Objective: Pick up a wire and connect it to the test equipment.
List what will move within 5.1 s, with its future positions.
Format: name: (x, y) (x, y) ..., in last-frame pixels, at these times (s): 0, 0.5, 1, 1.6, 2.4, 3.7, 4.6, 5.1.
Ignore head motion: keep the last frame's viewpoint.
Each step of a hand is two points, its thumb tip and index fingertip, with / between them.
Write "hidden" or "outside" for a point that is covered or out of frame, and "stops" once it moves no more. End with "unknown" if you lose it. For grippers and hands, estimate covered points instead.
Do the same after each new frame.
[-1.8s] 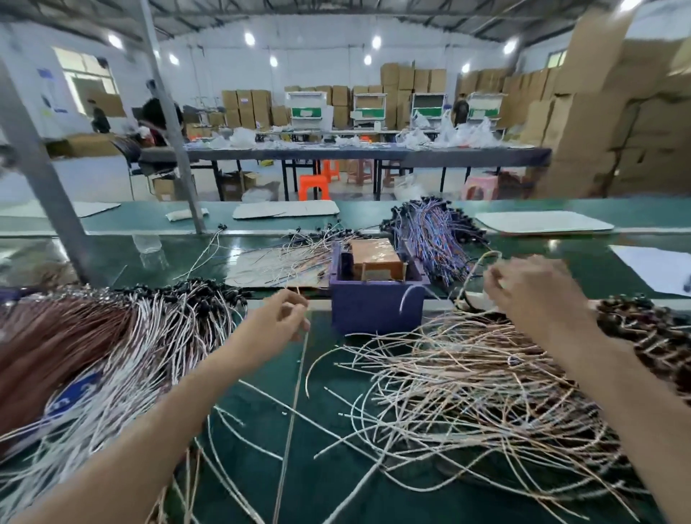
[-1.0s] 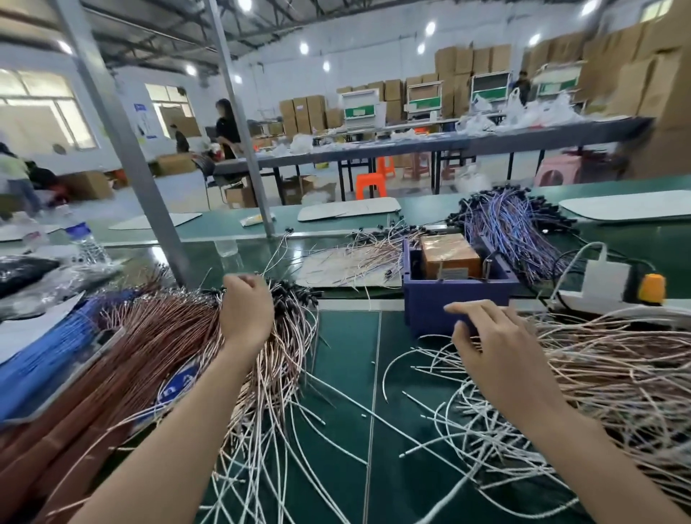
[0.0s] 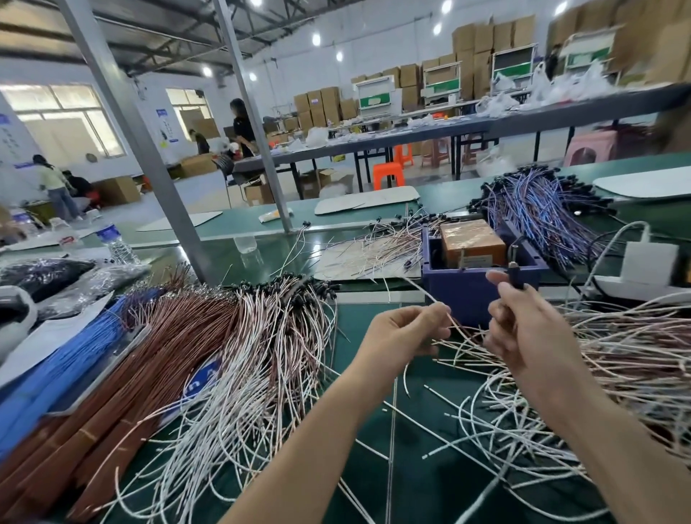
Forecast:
white and brown wire with bulb socket: (459, 328) (488, 315) (495, 330) (527, 335) (514, 369) (478, 393) stops
left hand: (443, 307)/(454, 317) (492, 317)/(486, 324) (452, 308)/(466, 308) (440, 284)/(456, 291) (451, 276)/(469, 287) (452, 278)/(468, 286) (454, 272)/(472, 282) (455, 271)/(472, 283)
right hand: (502, 284)/(482, 274) (493, 301)/(480, 293) (545, 301)/(546, 281) (576, 298)/(571, 281) (557, 335)/(549, 321) (504, 350)/(496, 336) (503, 349)/(493, 330) (502, 347)/(494, 329)

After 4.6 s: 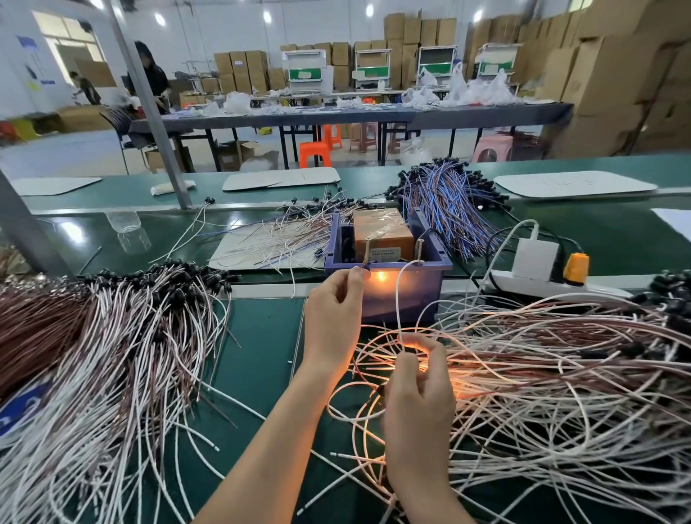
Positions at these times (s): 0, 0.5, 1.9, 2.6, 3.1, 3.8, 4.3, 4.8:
white and brown wire with bulb socket: (369, 405) (369, 404) (450, 310) hidden hidden hidden hidden hidden
white and brown wire with bulb socket: hidden hidden hidden hidden hidden (366, 258) (384, 339) (418, 316)
left hand: (357, 267)/(375, 279) (358, 267)/(375, 280) (398, 355)/(420, 363) (207, 317)/(190, 338) (179, 321)/(174, 322) (359, 276)/(374, 246) (367, 312)/(362, 301) (306, 285)/(314, 295)
right hand: (402, 356)/(391, 337) (401, 354)/(392, 336) (431, 327)/(424, 312) (391, 306)/(389, 281) (391, 328)/(388, 295) (356, 235)/(324, 240) (400, 277)/(381, 291) (416, 304)/(393, 302)

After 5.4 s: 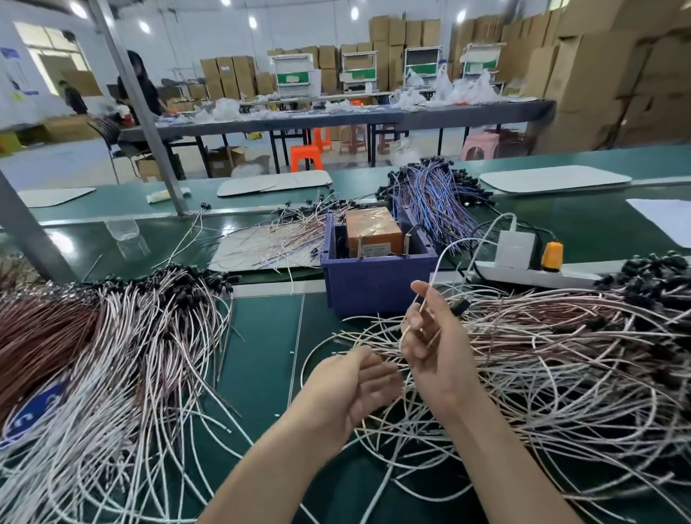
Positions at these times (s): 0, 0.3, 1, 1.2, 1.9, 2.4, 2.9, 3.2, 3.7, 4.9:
white and brown wire with bulb socket: (416, 319) (393, 315) (355, 342) (351, 335) (376, 327) (376, 326) (374, 325) (374, 325) (373, 330) hidden
left hand: (371, 347)/(388, 360) (379, 329)/(394, 323) (352, 302)/(361, 277) (311, 292)/(340, 315) (349, 304)/(358, 319) (358, 316)/(363, 332) (350, 313)/(356, 329) (353, 314)/(357, 330) (335, 306)/(349, 320) (337, 287)/(351, 341)
right hand: (426, 288)/(405, 286) (396, 306)/(377, 299) (360, 366)/(343, 369) (372, 332)/(354, 321) (406, 279)/(400, 283) (407, 270)/(402, 273) (406, 270)/(401, 273) (405, 268)/(391, 282) (411, 271)/(397, 276) (418, 288)/(413, 263)

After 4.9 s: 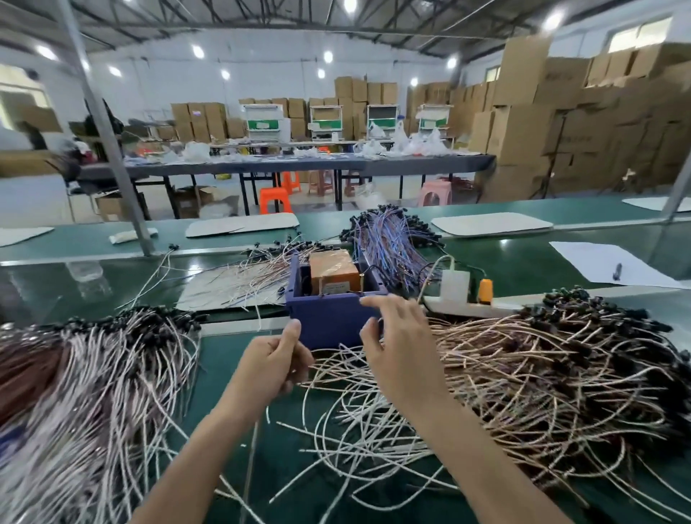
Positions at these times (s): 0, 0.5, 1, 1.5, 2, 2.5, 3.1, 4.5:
white and brown wire with bulb socket: hidden hidden hidden (257, 251) (311, 373) (299, 375) (320, 372) (331, 368)
left hand: (297, 322)/(310, 370) (138, 355)/(130, 356) (167, 351)/(152, 358) (239, 226)/(250, 236) (294, 372)/(296, 375) (274, 363)/(289, 395) (272, 305)/(283, 303) (305, 312)/(318, 313)
right hand: (366, 320)/(362, 299) (330, 357)/(334, 340) (335, 352)/(337, 335) (282, 274)/(242, 293) (331, 309)/(315, 302) (301, 343)/(290, 339) (360, 323)/(353, 325) (365, 293)/(363, 297)

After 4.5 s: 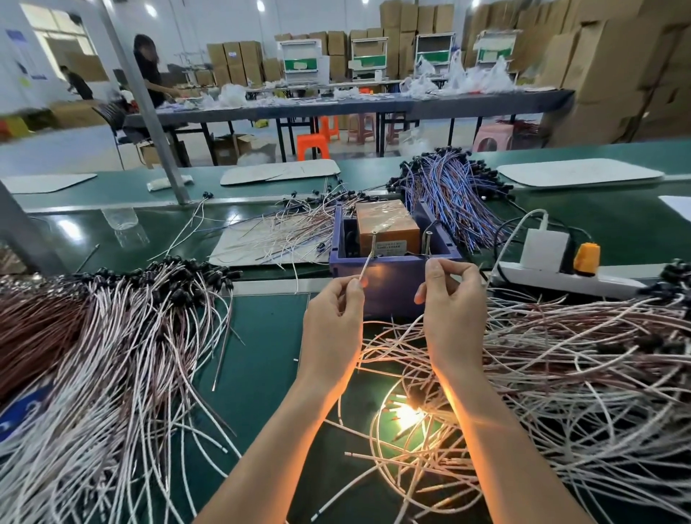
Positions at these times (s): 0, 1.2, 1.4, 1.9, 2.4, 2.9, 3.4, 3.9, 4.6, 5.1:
white and brown wire with bulb socket: (389, 351) (520, 290) (515, 287) outside hidden hidden hidden hidden hidden hidden
white and brown wire with bulb socket: hidden hidden hidden hidden hidden hidden (309, 299) (390, 324) (382, 322) (389, 352)
left hand: (356, 279)/(374, 281) (296, 304)/(324, 324) (297, 306)/(324, 325) (301, 306)/(328, 329) (272, 284)/(277, 313) (118, 333)/(128, 349) (311, 283)/(310, 291) (379, 328)/(383, 317) (320, 255)/(333, 254) (331, 279)/(331, 324)
right hand: (437, 257)/(433, 263) (532, 266)/(540, 278) (524, 279)/(539, 305) outside (584, 273)/(568, 264) (387, 365)/(370, 355) (384, 269)/(366, 277) (410, 299)/(394, 297) (384, 321)/(380, 328) (432, 292)/(424, 294)

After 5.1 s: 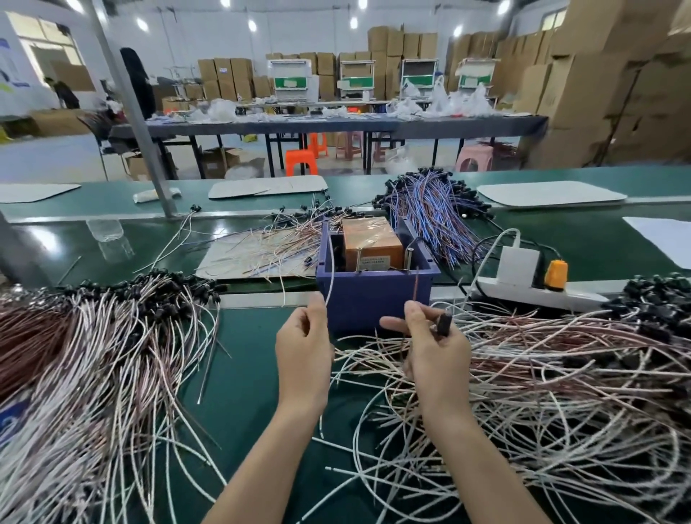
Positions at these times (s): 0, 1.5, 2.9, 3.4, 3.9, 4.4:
white and brown wire with bulb socket: hidden hidden hidden hidden (301, 299) (369, 252)
left hand: (318, 292)/(317, 335) (338, 314)/(336, 355) (327, 304)/(337, 349) (217, 330)/(198, 340) (301, 301)/(289, 305) (281, 221)/(323, 252)
right hand: (412, 304)/(405, 306) (414, 290)/(403, 304) (524, 277)/(520, 245) (370, 343)/(357, 312) (334, 314)/(338, 247) (423, 265)/(388, 281)

